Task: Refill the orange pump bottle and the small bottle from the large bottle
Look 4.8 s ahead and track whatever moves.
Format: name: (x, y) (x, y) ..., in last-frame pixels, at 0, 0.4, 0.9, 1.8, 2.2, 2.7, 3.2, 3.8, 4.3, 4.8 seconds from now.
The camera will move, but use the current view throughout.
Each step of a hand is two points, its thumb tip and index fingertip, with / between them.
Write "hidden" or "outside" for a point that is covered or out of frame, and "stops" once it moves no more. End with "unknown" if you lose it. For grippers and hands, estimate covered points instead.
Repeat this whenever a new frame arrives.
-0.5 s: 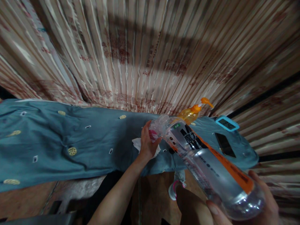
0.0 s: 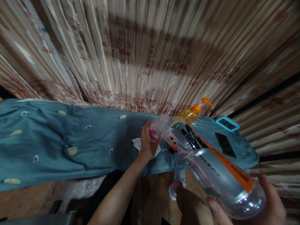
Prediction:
right hand: (198, 195)/(263, 179) (201, 192)/(261, 176) (198, 193)/(256, 175) (198, 194)/(255, 177) (199, 194)/(256, 175) (200, 193)/(256, 175) (202, 193)/(260, 177) (198, 193)/(257, 175) (199, 192)/(256, 175) (201, 191)/(254, 172)

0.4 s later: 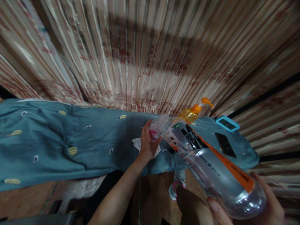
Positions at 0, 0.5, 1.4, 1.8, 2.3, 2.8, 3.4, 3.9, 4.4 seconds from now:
right hand: (201, 192)/(261, 176) (198, 193)/(257, 175) (198, 194)/(255, 177) (199, 194)/(256, 175) (200, 193)/(257, 175) (202, 193)/(260, 177) (198, 193)/(258, 175) (199, 192)/(256, 175) (201, 191)/(254, 172)

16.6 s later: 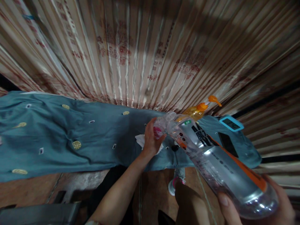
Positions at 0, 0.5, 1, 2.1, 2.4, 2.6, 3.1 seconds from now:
large clear bottle with silver and orange label: hidden (218, 162) (218, 162) (222, 164) (223, 165) stops

